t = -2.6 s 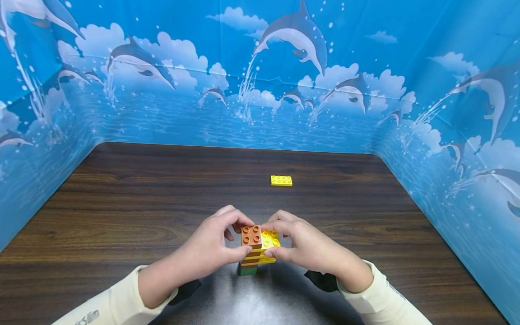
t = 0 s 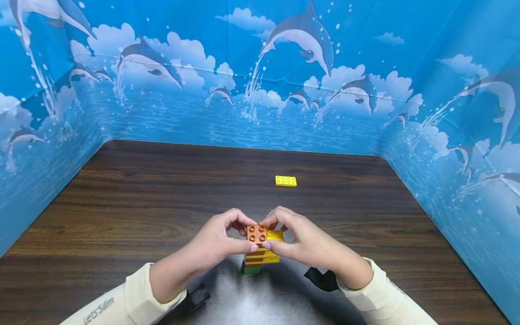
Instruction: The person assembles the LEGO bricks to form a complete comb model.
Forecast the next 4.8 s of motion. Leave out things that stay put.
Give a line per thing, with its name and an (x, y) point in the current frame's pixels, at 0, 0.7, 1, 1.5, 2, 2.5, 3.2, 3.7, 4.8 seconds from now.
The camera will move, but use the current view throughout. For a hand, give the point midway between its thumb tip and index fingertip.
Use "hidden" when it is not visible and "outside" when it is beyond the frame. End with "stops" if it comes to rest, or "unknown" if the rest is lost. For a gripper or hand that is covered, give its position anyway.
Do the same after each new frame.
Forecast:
yellow 2x4 LEGO plate: (286, 181) (286, 181) (286, 181) (286, 181) (287, 179) (286, 179) (284, 174) (283, 169) (285, 205)
right hand: (257, 239) (273, 192) (278, 179) (282, 174) (282, 177) (282, 180) (280, 176) (276, 172) (275, 208)

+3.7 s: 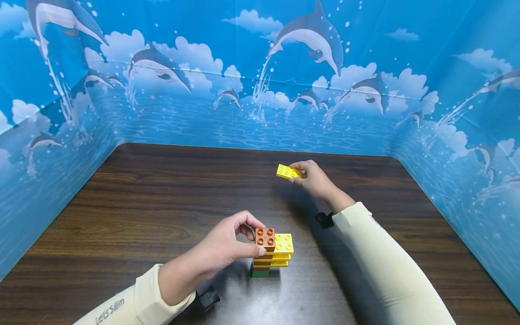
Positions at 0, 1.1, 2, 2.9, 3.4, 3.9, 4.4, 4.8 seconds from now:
yellow 2x4 LEGO plate: (289, 172) (288, 209) (278, 231) (277, 233) stops
right hand: (284, 174) (282, 212) (273, 234) stops

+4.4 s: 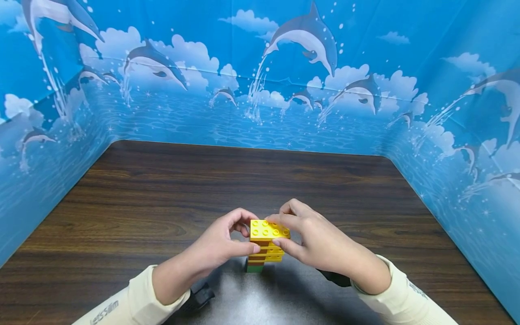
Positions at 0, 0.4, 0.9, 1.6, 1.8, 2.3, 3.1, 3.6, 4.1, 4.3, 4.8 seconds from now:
orange, yellow and green LEGO comb assembly: (263, 250) (264, 249) (264, 249) (264, 249) (264, 249) (265, 249) (264, 249) (264, 249) (265, 249) (264, 247) (263, 239)
yellow 2x4 LEGO plate: (270, 229) (270, 229) (271, 230) (270, 230) (270, 230) (270, 230) (269, 230) (270, 230) (270, 230) (270, 228) (270, 214)
left hand: (253, 233) (251, 228) (250, 230) (249, 230) (249, 230) (245, 230) (246, 244) (247, 251) (249, 251) (249, 250) (248, 241)
right hand: (265, 233) (267, 230) (270, 231) (269, 231) (270, 231) (275, 233) (271, 246) (269, 250) (267, 250) (268, 250) (268, 243)

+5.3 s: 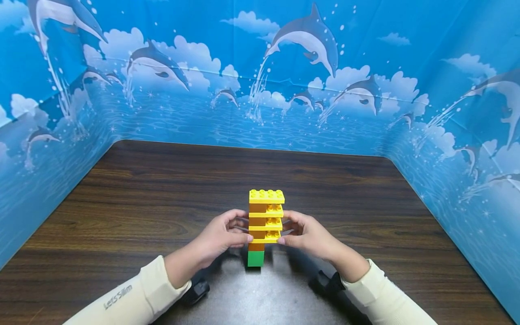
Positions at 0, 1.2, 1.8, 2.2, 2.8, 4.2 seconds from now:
orange, yellow and green LEGO comb assembly: (262, 227) (262, 212) stops
yellow 2x4 LEGO plate: (266, 196) (265, 178) (267, 181) (266, 181) (266, 184) (265, 187)
left hand: (246, 227) (246, 209) (248, 210) (249, 209) stops
right hand: (269, 229) (271, 209) (272, 209) (272, 207) (271, 208) (268, 208)

